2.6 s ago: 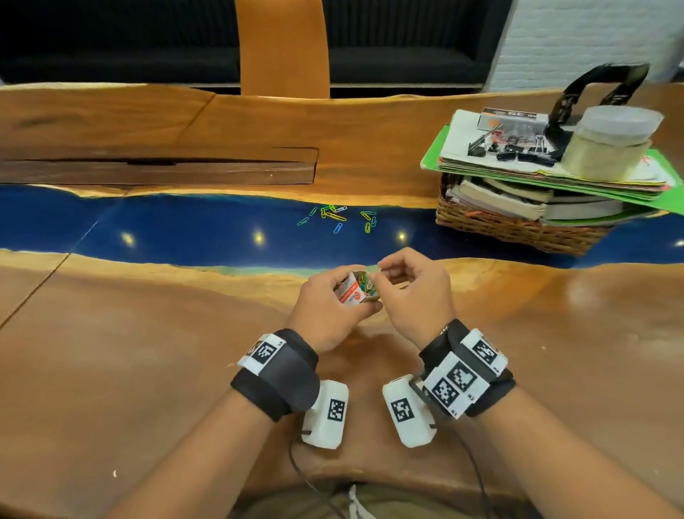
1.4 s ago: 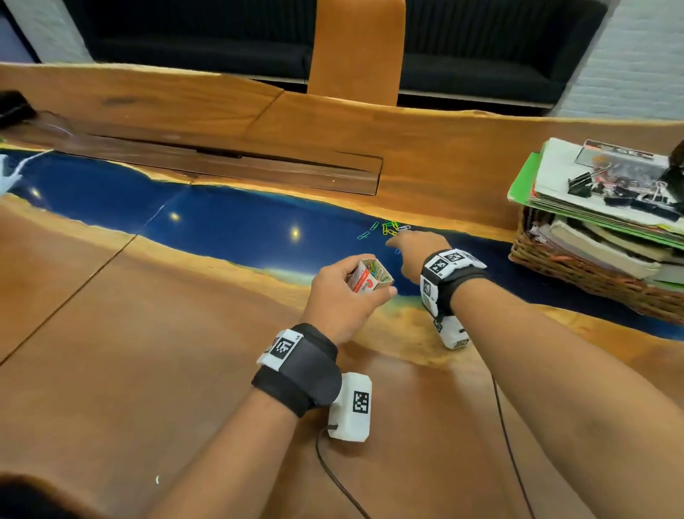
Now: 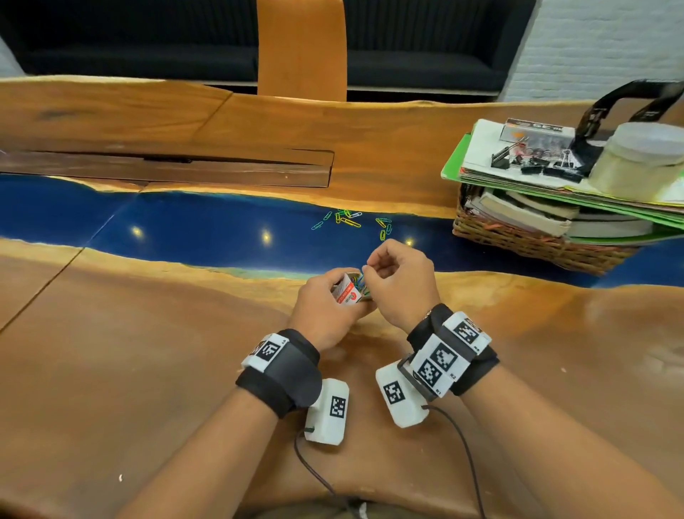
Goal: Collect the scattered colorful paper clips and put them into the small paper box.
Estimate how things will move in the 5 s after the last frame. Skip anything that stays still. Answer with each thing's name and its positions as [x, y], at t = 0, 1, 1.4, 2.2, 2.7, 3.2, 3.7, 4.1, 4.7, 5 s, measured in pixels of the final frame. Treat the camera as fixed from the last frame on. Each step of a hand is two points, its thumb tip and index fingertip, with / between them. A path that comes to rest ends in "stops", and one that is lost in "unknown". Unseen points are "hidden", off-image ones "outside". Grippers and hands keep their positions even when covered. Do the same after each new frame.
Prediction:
small red and white paper box: [351, 289] [284, 245] [293, 250] [359, 288] [363, 293] [360, 225] [357, 216] [355, 213] [365, 214] [359, 209]
teal paper clip: [317, 226] hidden hidden [385, 264] [373, 283] hidden hidden hidden hidden hidden
green paper clip: hidden hidden hidden hidden hidden hidden hidden [392, 235] [375, 213] [366, 200]
left hand: [379, 301]/[367, 277] [308, 249]/[291, 231] [316, 255]/[300, 238] [386, 302]/[371, 274] [390, 306]/[379, 279] [382, 233]/[371, 217] [374, 220]/[364, 208] [369, 218]/[362, 206] [379, 223]/[371, 210] [378, 218]/[370, 202]
right hand: [369, 267]/[370, 269] [326, 239]/[314, 226] [334, 242]/[330, 241] [388, 273]/[384, 258] [376, 279]/[379, 280] [395, 210]/[390, 222] [390, 231]/[395, 233] [379, 225]/[396, 230] [392, 215]/[393, 212] [369, 194]/[374, 187]

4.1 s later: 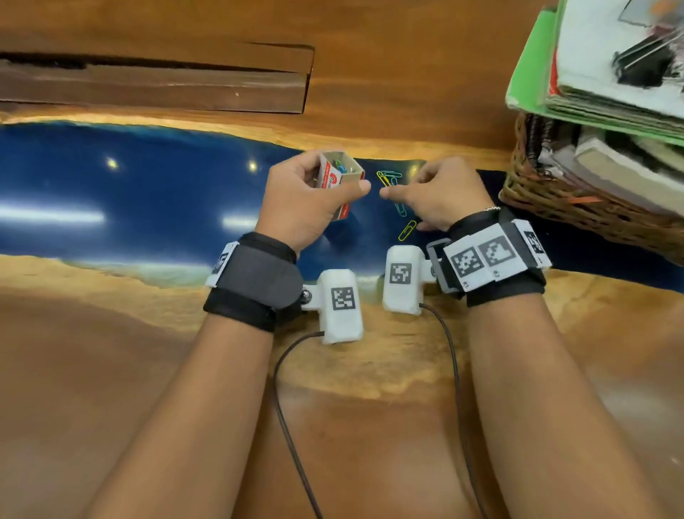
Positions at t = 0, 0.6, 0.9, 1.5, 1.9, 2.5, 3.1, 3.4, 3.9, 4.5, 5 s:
small red and white paper box: [339, 174] [357, 176] [346, 169] [348, 165] [346, 173] [350, 171] [351, 173] [351, 173] [350, 171] [338, 166] [341, 164]
green paper clip: [401, 208] [375, 176] [358, 156] [359, 153] hidden hidden hidden hidden hidden hidden hidden
teal paper clip: [395, 192] [395, 192] hidden hidden hidden hidden [396, 197] [386, 184] [365, 154] hidden hidden
left hand: [364, 183]/[351, 162] [381, 193]/[367, 167] [379, 188]/[365, 156] [383, 182]/[364, 142] [385, 192]/[374, 150] [380, 188]/[361, 146] [382, 188]/[362, 147] [380, 191]/[362, 148] [382, 190]/[373, 146] [369, 185]/[352, 145] [378, 183]/[360, 143]
right hand: [379, 190]/[407, 200] [403, 174]/[405, 171] [365, 141]/[374, 130] [370, 137]/[375, 138] [367, 159]/[359, 163] [378, 190]/[392, 188] [407, 198]/[400, 186] [404, 163]/[397, 172] [374, 139]/[376, 138] [391, 170]/[390, 172] [396, 176]/[397, 187]

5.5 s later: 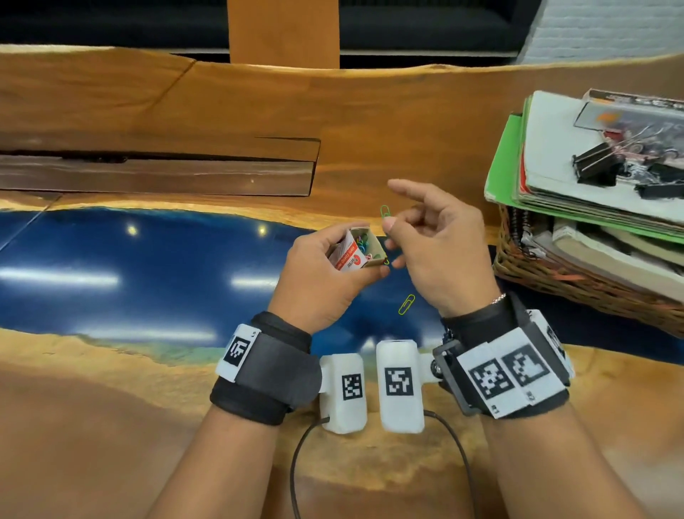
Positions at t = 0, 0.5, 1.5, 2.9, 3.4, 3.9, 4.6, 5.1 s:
small red and white paper box: [358, 249] [360, 252] [337, 240] [362, 255] [362, 256] [368, 259] [347, 314] [344, 286]
green paper clip: [386, 212] [380, 225] hidden hidden hidden hidden hidden hidden
yellow paper clip: hidden hidden [379, 255] [389, 242] [376, 240] hidden hidden hidden
yellow paper clip: [406, 304] [406, 304] [406, 304] [406, 304] [406, 304] [406, 304] [406, 316] [374, 260]
left hand: [389, 268]/[374, 228] [394, 271]/[379, 228] [367, 256]/[349, 218] [390, 274]/[376, 234] [394, 275]/[384, 239] [397, 279]/[384, 248] [382, 337]/[363, 310] [373, 306]/[359, 279]
right hand: [388, 220]/[387, 190] [386, 229]/[371, 208] [384, 253]/[387, 263] [396, 223]/[405, 224] [388, 228]/[392, 230] [404, 236]/[403, 253] [416, 301]/[417, 306] [381, 251]/[374, 241]

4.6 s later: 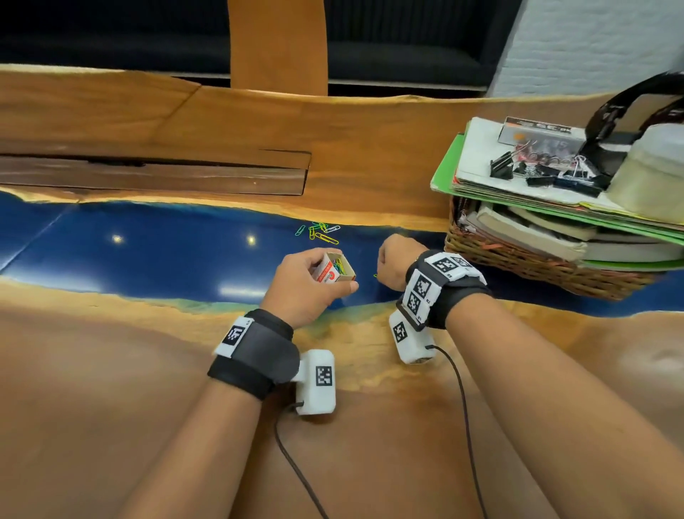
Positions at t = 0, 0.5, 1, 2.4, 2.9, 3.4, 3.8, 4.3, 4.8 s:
small red and white paper box: [332, 269] [330, 251] [336, 223] [300, 219] [331, 230] [325, 230] [293, 218] [283, 214] [313, 223]
yellow paper clip: [376, 276] [352, 229] [346, 216] hidden hidden hidden hidden hidden hidden
linked yellow paper clips: [328, 239] hidden hidden [333, 239] [359, 208] hidden hidden hidden hidden
white paper clip: [332, 229] [332, 229] [332, 229] [332, 229] [332, 229] [332, 229] [332, 229] [331, 233] [344, 218]
left hand: [358, 284]/[344, 266] [352, 265]/[342, 247] [359, 236]/[347, 212] [322, 224]/[306, 203] [353, 240]/[341, 218] [348, 239]/[343, 214] [320, 224]/[304, 205] [305, 220]/[291, 199] [335, 235]/[324, 211]
right hand: [385, 269]/[386, 272] [358, 226]/[352, 219] [354, 212]/[357, 214] [339, 241]/[344, 245] [360, 206]/[372, 200] [333, 210]/[332, 224] [346, 208]/[342, 210] [334, 229]/[338, 233] [347, 205]/[349, 203]

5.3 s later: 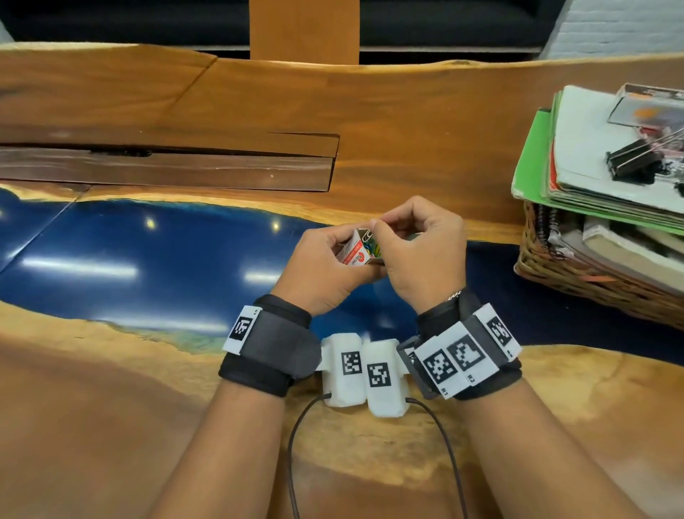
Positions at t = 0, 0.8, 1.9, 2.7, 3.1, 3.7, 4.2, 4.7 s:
small red and white paper box: [360, 248] [290, 230] [357, 245] [323, 237] [299, 234] [329, 241] [366, 253] [356, 251]
yellow paper clip: [352, 236] [352, 236] [369, 227] hidden hidden hidden hidden hidden
green paper clip: [340, 236] [340, 236] hidden hidden [336, 230] [375, 237] [375, 244] hidden
left hand: [388, 269]/[386, 234] [318, 241]/[304, 215] [382, 264]/[376, 232] [352, 254]/[340, 228] [322, 247]/[310, 219] [360, 255]/[344, 224] [392, 273]/[391, 244] [382, 269]/[378, 232]
right hand: [377, 221]/[383, 230] [366, 218]/[367, 232] [375, 217]/[380, 220] [372, 218]/[371, 230] [338, 230]/[328, 231] [377, 241]/[370, 235] [379, 231]/[383, 236] [371, 239]/[370, 247]

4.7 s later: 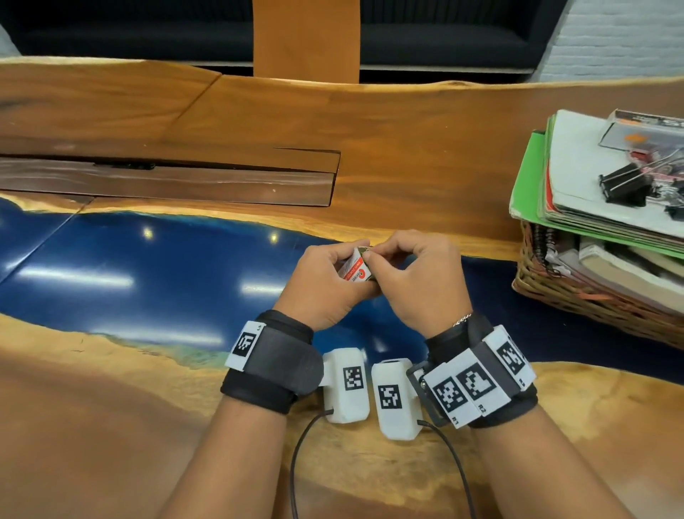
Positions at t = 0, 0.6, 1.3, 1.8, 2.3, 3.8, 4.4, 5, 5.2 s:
small red and white paper box: [357, 266] [315, 250] [321, 251] [337, 256] [357, 262] [336, 251] [369, 262] [293, 243] [265, 241]
green paper clip: [338, 253] [338, 253] [356, 254] [368, 254] [367, 258] hidden hidden hidden hidden
yellow paper clip: [330, 263] [330, 263] hidden hidden hidden [383, 260] [380, 253] hidden hidden
left hand: [383, 285]/[379, 249] [340, 264]/[327, 240] [345, 265]/[331, 233] [364, 271]/[346, 235] [385, 281]/[369, 241] [365, 268]/[345, 232] [403, 282]/[389, 242] [321, 255]/[301, 222] [291, 249]/[271, 220]
right hand: [372, 255]/[371, 263] [376, 231]/[378, 244] [371, 271]/[375, 279] [382, 239]/[384, 240] [379, 248]/[384, 255] [385, 258]/[386, 251] [387, 246]/[394, 248] [353, 221]/[351, 235] [335, 241]/[327, 247]

